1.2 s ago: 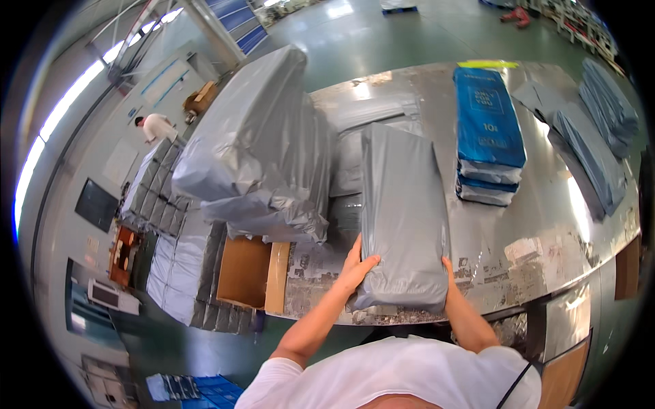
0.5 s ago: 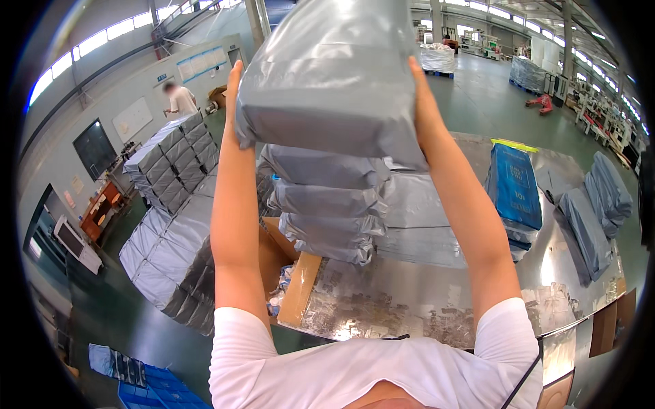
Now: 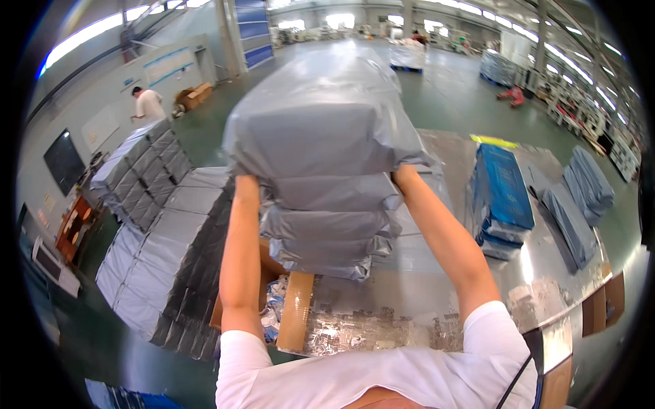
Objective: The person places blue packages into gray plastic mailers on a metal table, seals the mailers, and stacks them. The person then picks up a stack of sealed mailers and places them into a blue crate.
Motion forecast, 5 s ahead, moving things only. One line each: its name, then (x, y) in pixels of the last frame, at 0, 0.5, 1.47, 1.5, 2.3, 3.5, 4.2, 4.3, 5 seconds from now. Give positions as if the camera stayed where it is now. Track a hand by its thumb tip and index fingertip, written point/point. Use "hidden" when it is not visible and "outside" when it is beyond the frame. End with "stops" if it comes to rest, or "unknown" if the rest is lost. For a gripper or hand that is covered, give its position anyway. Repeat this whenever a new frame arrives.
filled gray plastic mailer: (321, 110) (294, 120) (262, 104) stops
flat empty gray mailer: (411, 223) (411, 223) (423, 211) (427, 210) (450, 210) (452, 192) (439, 199) stops
blue printed package: (504, 187) (504, 187) (504, 187) (504, 187) (507, 197) (495, 187) (462, 246) (451, 259) (450, 254)
left hand: (241, 135)/(251, 129) (237, 174)/(223, 161) (403, 216)/(402, 214) (407, 217)/(406, 216) (420, 275)/(422, 263) (415, 255)/(421, 245) (396, 319)/(398, 316) (388, 312)/(390, 310) (412, 310)/(396, 278)
right hand: (373, 117)/(365, 116) (391, 169)/(380, 160) (461, 396)/(457, 400) (461, 397)/(459, 401) (502, 238)/(498, 239) (496, 233)/(498, 240) (469, 331)/(472, 333) (470, 341)/(470, 342) (508, 300)/(500, 273)

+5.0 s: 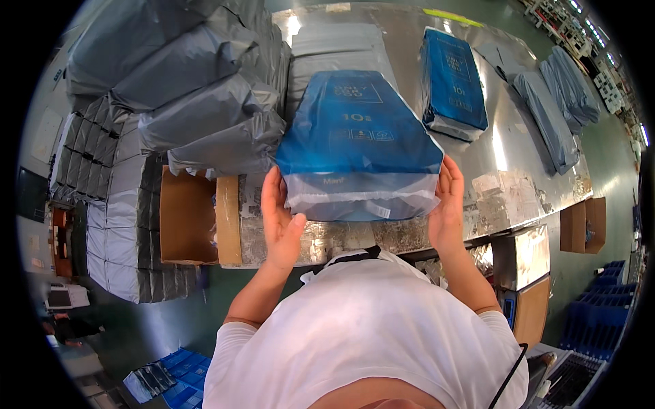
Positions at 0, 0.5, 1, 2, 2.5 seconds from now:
blue printed package: (355, 128) (355, 121) (357, 120) (356, 128) (359, 151)
left hand: (301, 212)/(279, 169) (285, 184)/(293, 188) (284, 186)/(295, 188) (294, 191)/(300, 206) (289, 220)/(300, 220)
right hand: (452, 201)/(444, 157) (431, 187)/(422, 186) (434, 191)/(423, 191) (412, 200)/(428, 200) (432, 204)/(426, 213)

